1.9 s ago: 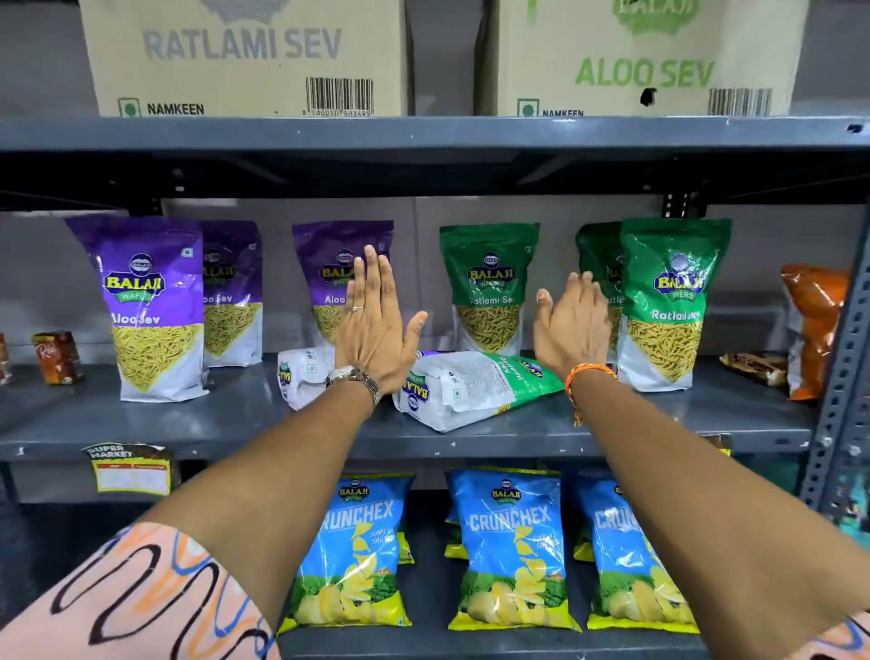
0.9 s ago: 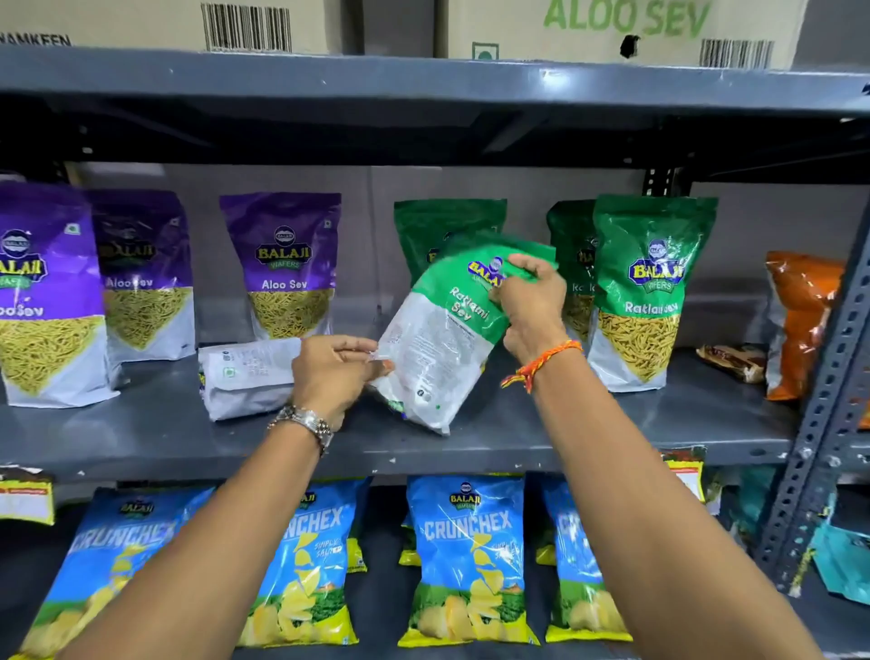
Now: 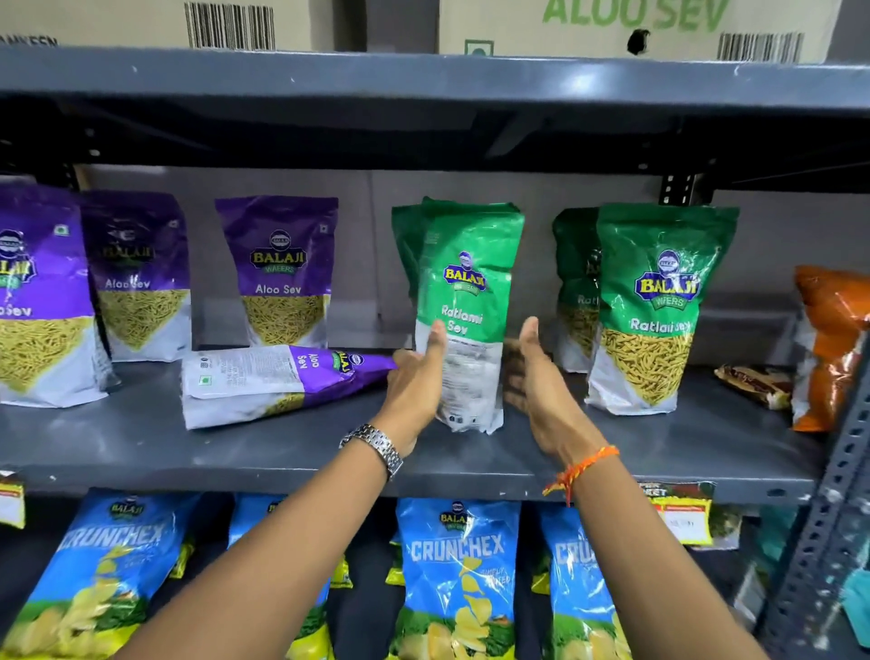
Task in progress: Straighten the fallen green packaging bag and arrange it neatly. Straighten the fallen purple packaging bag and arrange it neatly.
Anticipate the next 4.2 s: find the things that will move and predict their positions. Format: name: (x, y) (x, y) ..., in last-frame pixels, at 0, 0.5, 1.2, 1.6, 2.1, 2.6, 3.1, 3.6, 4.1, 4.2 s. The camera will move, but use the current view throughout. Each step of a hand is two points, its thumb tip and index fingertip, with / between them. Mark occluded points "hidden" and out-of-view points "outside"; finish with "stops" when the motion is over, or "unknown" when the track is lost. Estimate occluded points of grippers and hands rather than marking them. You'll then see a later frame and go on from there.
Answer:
purple Aloo Sev bag: (279, 382) (279, 382) (279, 382) (294, 377) (272, 297) (272, 299) (276, 295) (284, 295) (285, 300) (279, 304)
left hand: (435, 316)/(432, 360) (500, 337)/(453, 327) (248, 320)/(225, 334) (203, 370)/(202, 374) (219, 391)/(198, 374) (167, 314)/(195, 343) (175, 314)/(204, 318) (204, 406)/(194, 356) (199, 412)/(203, 350) (190, 421)/(197, 352)
right hand: (527, 323)/(482, 351) (481, 407)/(513, 345) (349, 360)/(374, 359) (320, 338)/(326, 333) (208, 242)/(231, 231) (277, 311)/(243, 335) (245, 375)/(310, 338) (221, 398)/(277, 356) (214, 416)/(275, 374) (201, 426)/(267, 376)

